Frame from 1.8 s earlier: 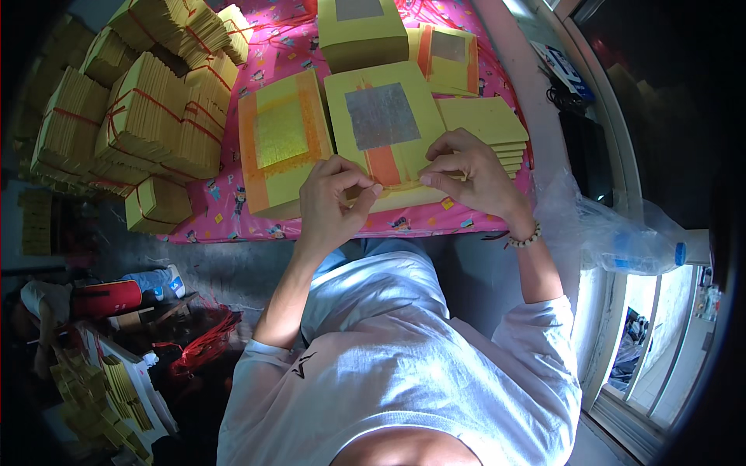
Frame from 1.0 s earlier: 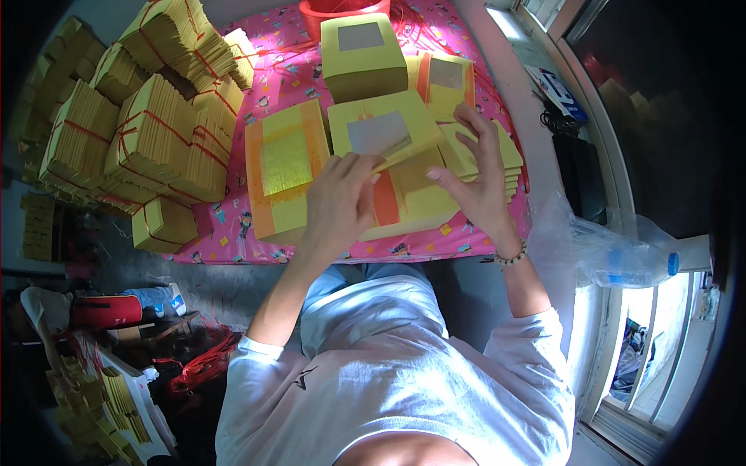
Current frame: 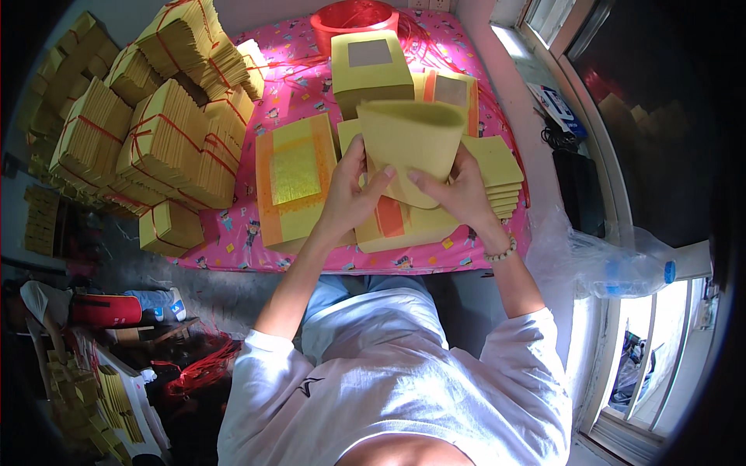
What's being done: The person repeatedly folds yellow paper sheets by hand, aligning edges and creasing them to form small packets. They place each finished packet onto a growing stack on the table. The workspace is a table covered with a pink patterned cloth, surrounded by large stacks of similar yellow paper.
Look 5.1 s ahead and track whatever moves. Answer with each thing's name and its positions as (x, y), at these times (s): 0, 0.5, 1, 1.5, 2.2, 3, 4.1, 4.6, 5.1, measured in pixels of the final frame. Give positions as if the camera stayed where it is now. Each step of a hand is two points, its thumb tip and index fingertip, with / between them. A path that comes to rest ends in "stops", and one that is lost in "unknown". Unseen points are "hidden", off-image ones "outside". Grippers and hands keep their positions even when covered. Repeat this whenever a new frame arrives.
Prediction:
yellow paper sheets with silver foil: (410, 149) (419, 150) (417, 152) (422, 161) (416, 155) (418, 153) (425, 168) (420, 175) (424, 183)
left hand: (394, 169)/(389, 135) (397, 137)/(406, 127) (394, 156)/(397, 129) (398, 165)/(401, 140) (398, 147)/(398, 130) (406, 133)/(407, 135) (400, 162)/(400, 139) (394, 159)/(396, 141) (405, 159)/(407, 140)
right hand: (412, 176)/(421, 131) (431, 144)/(425, 133) (422, 168)/(432, 129) (422, 176)/(429, 144) (424, 158)/(431, 136) (430, 137)/(424, 134) (437, 179)/(435, 161) (458, 154)/(452, 151) (462, 159)/(454, 158)

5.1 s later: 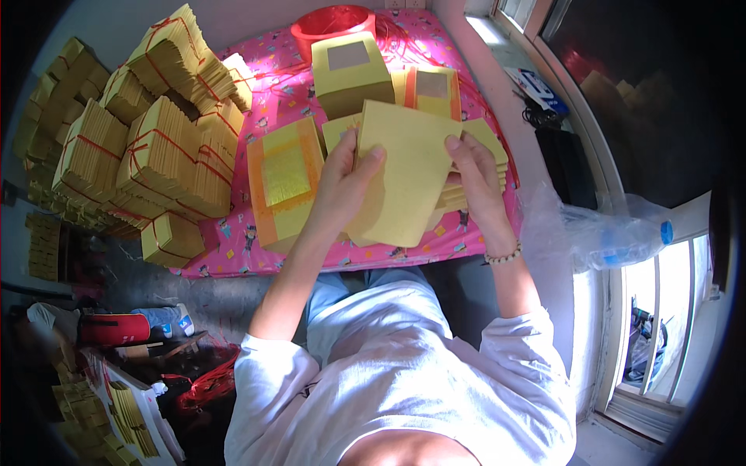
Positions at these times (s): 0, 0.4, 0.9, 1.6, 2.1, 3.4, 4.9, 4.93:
yellow paper sheets with silver foil: (404, 170) (406, 158) (413, 155) (425, 149) (459, 140) (458, 165) (459, 149) (459, 149)
left hand: (383, 149)/(385, 132) (390, 131)/(394, 124) (398, 126)/(402, 125) (410, 121)/(406, 121) (461, 125)/(451, 113) (452, 160)/(447, 144) (372, 237)/(369, 206) (372, 237)/(369, 207)
right hand: (439, 143)/(432, 143) (424, 160)/(416, 164) (424, 176)/(419, 179) (444, 182)/(436, 189) (492, 137)/(491, 133) (455, 174)/(476, 147) (426, 220)/(423, 194) (426, 220)/(423, 195)

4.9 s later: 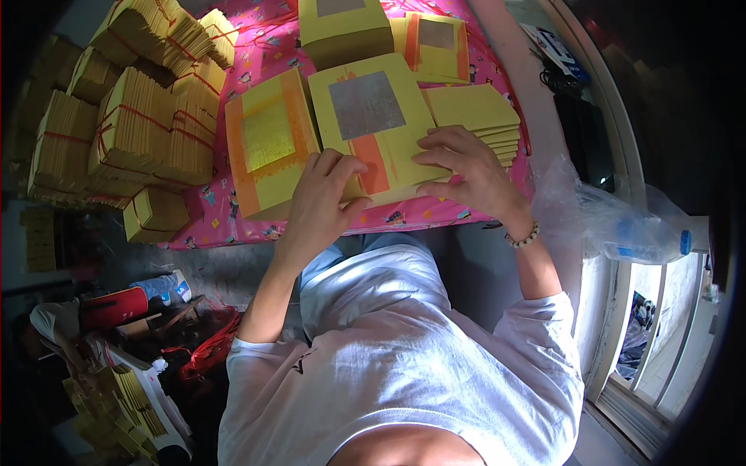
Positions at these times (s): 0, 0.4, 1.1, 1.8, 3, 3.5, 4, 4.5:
yellow paper sheets with silver foil: (373, 122) (373, 120) (372, 120) (369, 103) (401, 97) (408, 107) (414, 106) (416, 117)
left hand: (366, 204)/(362, 171) (365, 195)/(359, 187) (365, 188)/(358, 186) (365, 157)/(368, 139) (379, 113)/(374, 82) (387, 95)/(390, 79) (388, 99)/(387, 76) (387, 113)/(384, 97)
right hand: (428, 187)/(426, 158) (428, 181)/(422, 165) (425, 176)/(421, 166) (410, 143)/(422, 97) (398, 113)/(408, 73) (411, 102)/(414, 80) (411, 120)/(425, 73) (414, 126)/(426, 86)

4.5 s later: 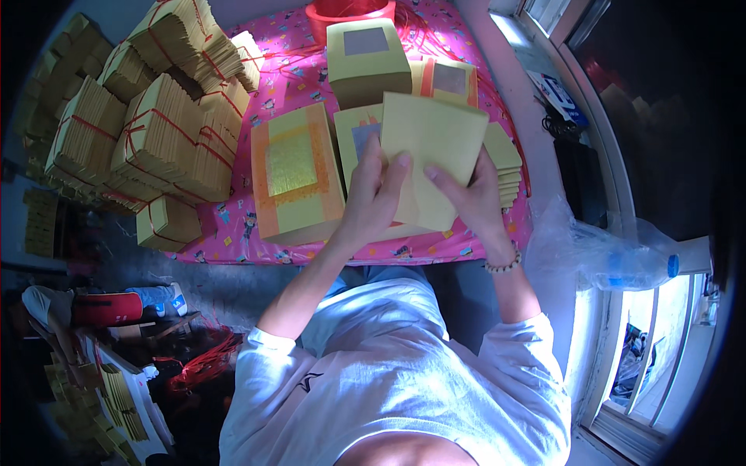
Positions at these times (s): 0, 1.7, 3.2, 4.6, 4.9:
yellow paper sheets with silver foil: (429, 158) (422, 180) (470, 150) (475, 168) (473, 170)
left hand: (406, 154)/(403, 139) (400, 164)/(401, 144) (460, 124)/(458, 110) (476, 158)/(467, 139) (475, 157)/(467, 140)
right hand: (429, 167)/(441, 131) (447, 173)/(436, 165) (497, 172)/(494, 160) (495, 178)/(502, 165) (481, 187)/(486, 175)

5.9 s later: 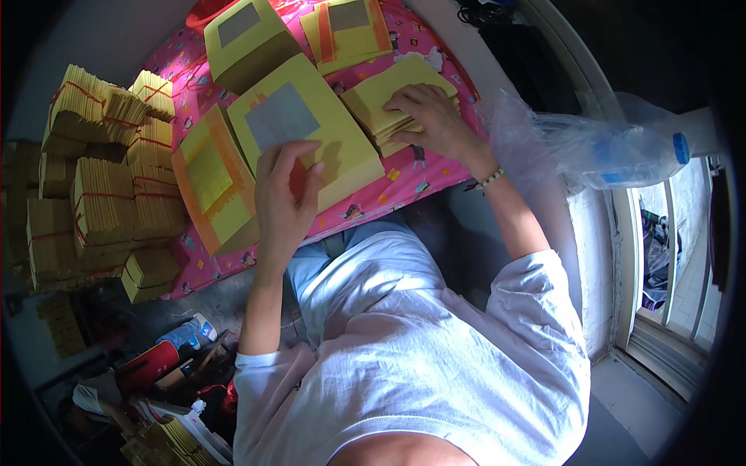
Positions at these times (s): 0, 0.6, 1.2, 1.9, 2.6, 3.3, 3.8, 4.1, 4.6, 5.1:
yellow paper sheets with silver foil: (396, 97) (390, 77) stops
left hand: (319, 166)/(312, 147) (320, 194)/(314, 172) (318, 198)/(311, 172) (231, 243)/(221, 230) (228, 248)/(219, 238) (219, 241)/(219, 239) (228, 237)/(213, 225) (202, 217)/(197, 201) (198, 212)/(192, 192) (201, 197)/(175, 182)
right hand: (402, 137)/(392, 109) (403, 142)/(390, 108) (403, 143)/(388, 98) (327, 121)/(314, 102) (262, 213)/(252, 193) (251, 203)/(254, 197) (232, 207)/(239, 194) (206, 198)/(186, 154) (211, 205)/(185, 141) (208, 204)/(189, 164)

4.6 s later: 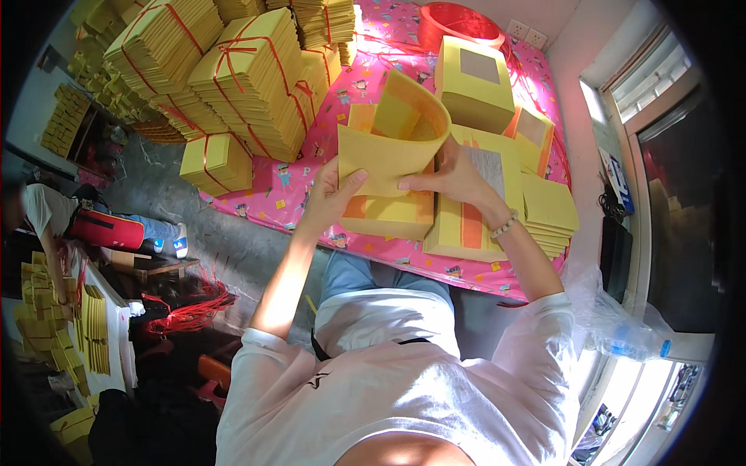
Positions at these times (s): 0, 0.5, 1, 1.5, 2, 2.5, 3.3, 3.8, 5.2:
yellow paper sheets with gold foil: (394, 140) (392, 148) (407, 144) (411, 153) (416, 153) (424, 166) (398, 185) (390, 188) (352, 158)
left hand: (367, 173)/(370, 152) (378, 164)/(366, 129) (389, 133)/(390, 121) (396, 137)/(403, 134) (398, 139)/(403, 129) (408, 162)/(400, 137) (388, 173)/(382, 145) (380, 173)/(375, 144) (335, 151)/(333, 137)
right hand: (402, 185)/(412, 114) (398, 181)/(398, 133) (418, 143)/(416, 129) (425, 141)/(417, 138) (425, 154)/(427, 126) (427, 175)/(431, 146) (432, 149)/(423, 148) (421, 166)/(415, 172) (394, 196)/(398, 208)

